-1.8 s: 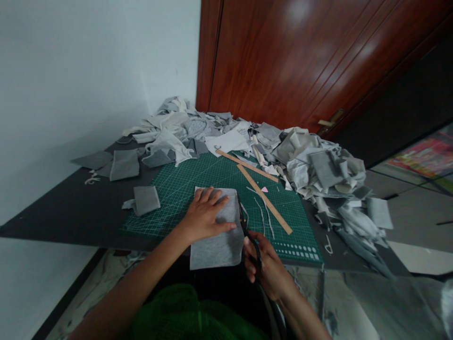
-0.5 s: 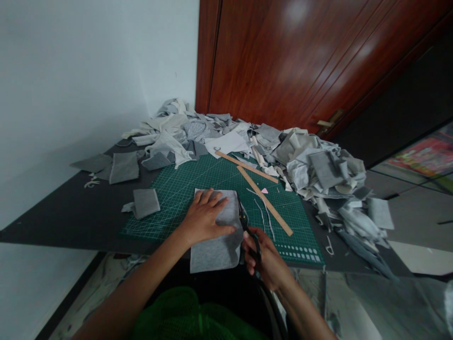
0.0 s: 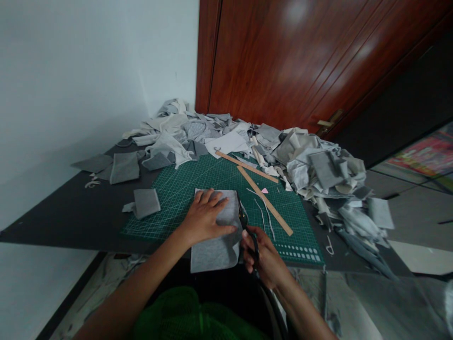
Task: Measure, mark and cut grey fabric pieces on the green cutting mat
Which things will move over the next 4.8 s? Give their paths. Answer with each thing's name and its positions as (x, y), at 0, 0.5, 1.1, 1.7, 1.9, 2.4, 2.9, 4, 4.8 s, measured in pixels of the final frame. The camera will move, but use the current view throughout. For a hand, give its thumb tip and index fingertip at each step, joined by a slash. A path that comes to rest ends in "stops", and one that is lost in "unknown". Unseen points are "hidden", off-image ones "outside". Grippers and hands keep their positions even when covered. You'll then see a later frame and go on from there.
grey rectangular fabric piece: (216, 234) (216, 234) (216, 233) (213, 217) (213, 217) (208, 205) (207, 216) stops
black scissors: (248, 232) (248, 233) (248, 233) (258, 250) (264, 262) (259, 250) (269, 262) (261, 282) (260, 272)
left hand: (234, 230)/(229, 202) (234, 230)/(229, 202) (234, 229)/(229, 202) (219, 212)/(221, 196) (219, 224)/(228, 210) (226, 217)/(232, 205) (233, 221)/(228, 207) (236, 236)/(239, 210) (236, 236)/(239, 210)
right hand: (243, 231)/(243, 231) (243, 231)/(243, 230) (243, 232)/(243, 230) (269, 264)/(262, 255) (281, 279)/(269, 268) (269, 263)/(261, 256) (285, 281)/(272, 270) (271, 311)/(259, 295) (268, 292)/(261, 277)

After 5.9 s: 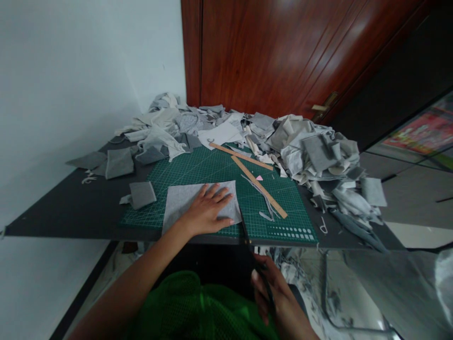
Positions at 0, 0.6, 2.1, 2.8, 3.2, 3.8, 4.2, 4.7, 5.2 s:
black scissors: (252, 252) (251, 252) (250, 242) (248, 242) (248, 241) (248, 242) (250, 246) (248, 242) (247, 237)
right hand: (253, 268)/(251, 260) (254, 272)/(250, 260) (251, 254)/(250, 248) (249, 255)/(247, 246) (249, 257)/(248, 246) (249, 257)/(248, 245) (256, 264)/(252, 256) (253, 257)/(250, 249) (247, 245)/(247, 241)

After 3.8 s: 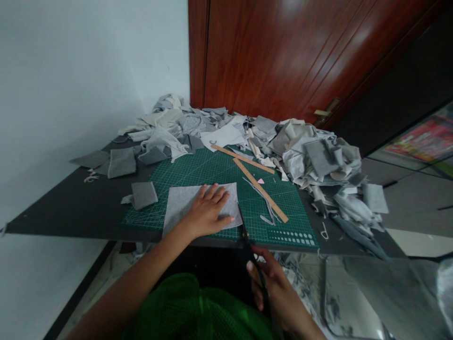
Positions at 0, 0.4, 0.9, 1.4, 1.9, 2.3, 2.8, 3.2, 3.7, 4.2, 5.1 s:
grey rectangular fabric piece: (203, 208) (202, 214) (203, 215) (203, 215) (203, 215) (203, 215) (203, 215) (202, 215) (203, 215) (203, 219) (202, 220)
right hand: (250, 261)/(249, 249) (257, 269)/(253, 260) (254, 261)/(251, 254) (249, 250)/(248, 245) (248, 253)/(248, 246) (247, 254)/(248, 245) (247, 253)/(248, 245) (247, 254)/(246, 245) (247, 254)/(247, 245) (252, 260)/(251, 253) (244, 245)/(244, 239)

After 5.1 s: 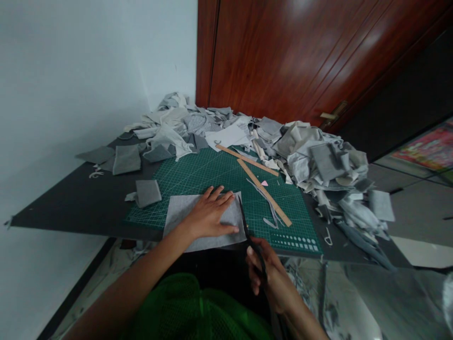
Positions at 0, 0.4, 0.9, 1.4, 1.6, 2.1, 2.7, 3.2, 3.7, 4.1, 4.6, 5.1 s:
grey rectangular fabric piece: (205, 220) (206, 220) (206, 220) (206, 220) (206, 220) (206, 220) (206, 220) (206, 220) (205, 215) (215, 190) (219, 184) (224, 185)
black scissors: (250, 241) (249, 240) (249, 242) (249, 242) (250, 239) (249, 235) (249, 235) (251, 234) (290, 224) (294, 211) (269, 168) (256, 167)
wooden ruler: (264, 192) (264, 192) (264, 192) (264, 192) (264, 192) (264, 192) (264, 192) (264, 192) (271, 187) (271, 179) (267, 173) (274, 177)
right hand: (248, 248)/(247, 241) (248, 250)/(247, 242) (247, 250)/(246, 242) (248, 250)/(247, 243) (250, 246)/(249, 242) (247, 239)/(248, 235) (246, 240)/(247, 236) (254, 239)/(252, 235) (288, 235)/(289, 231) (293, 226)/(295, 221) (272, 182)/(272, 173) (254, 176)/(257, 171)

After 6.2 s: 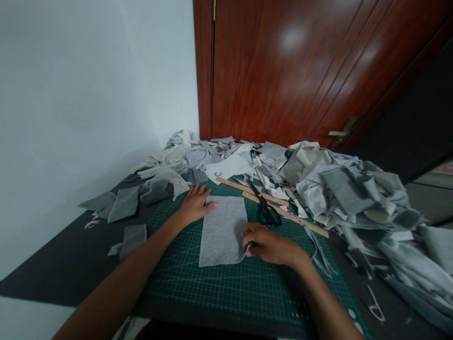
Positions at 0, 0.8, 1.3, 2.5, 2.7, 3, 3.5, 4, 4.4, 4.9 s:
grey rectangular fabric piece: (224, 230) (232, 229) (233, 231) (238, 210) (239, 211) stops
left hand: (215, 204)/(212, 190) (221, 200)/(217, 209) (221, 226)/(216, 221) (225, 199)/(214, 198) (226, 199)/(217, 196) (225, 197)/(217, 196) (223, 196)/(217, 197) (225, 196)/(219, 190) (225, 195)/(219, 194) (224, 196)/(220, 194)
right hand: (250, 255)/(245, 254) (247, 221)/(246, 223) (245, 222)/(242, 216) (256, 206)/(259, 206) (257, 206)/(260, 206) (258, 205)/(262, 206) (263, 202)/(265, 202) (262, 201)/(266, 199) (262, 202)/(266, 201) (264, 202)/(267, 202)

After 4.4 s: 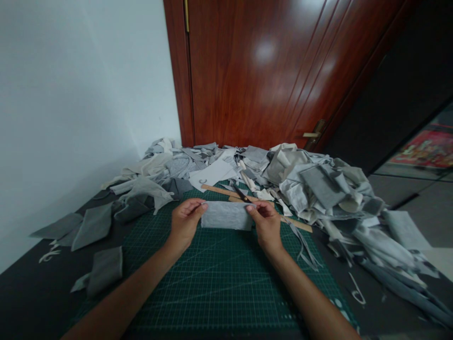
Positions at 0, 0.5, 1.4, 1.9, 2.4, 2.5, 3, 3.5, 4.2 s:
grey rectangular fabric piece: (226, 215) (228, 217) (226, 213) (222, 216) (223, 226) (223, 223) (221, 231) (219, 237) (216, 237)
left hand: (210, 204)/(204, 203) (209, 205)/(205, 204) (207, 204)/(203, 202) (204, 204)/(203, 204) (212, 211)/(210, 213) (206, 207)/(204, 209) (200, 211)/(205, 212) (201, 219)/(207, 218) (226, 251)/(235, 232)
right hand: (248, 206)/(252, 206) (250, 207)/(253, 207) (250, 206)/(253, 206) (248, 208)/(250, 211) (237, 217)/(241, 221) (240, 214)/(245, 218) (242, 217)/(246, 222) (240, 230)/(237, 223) (238, 227)/(236, 231)

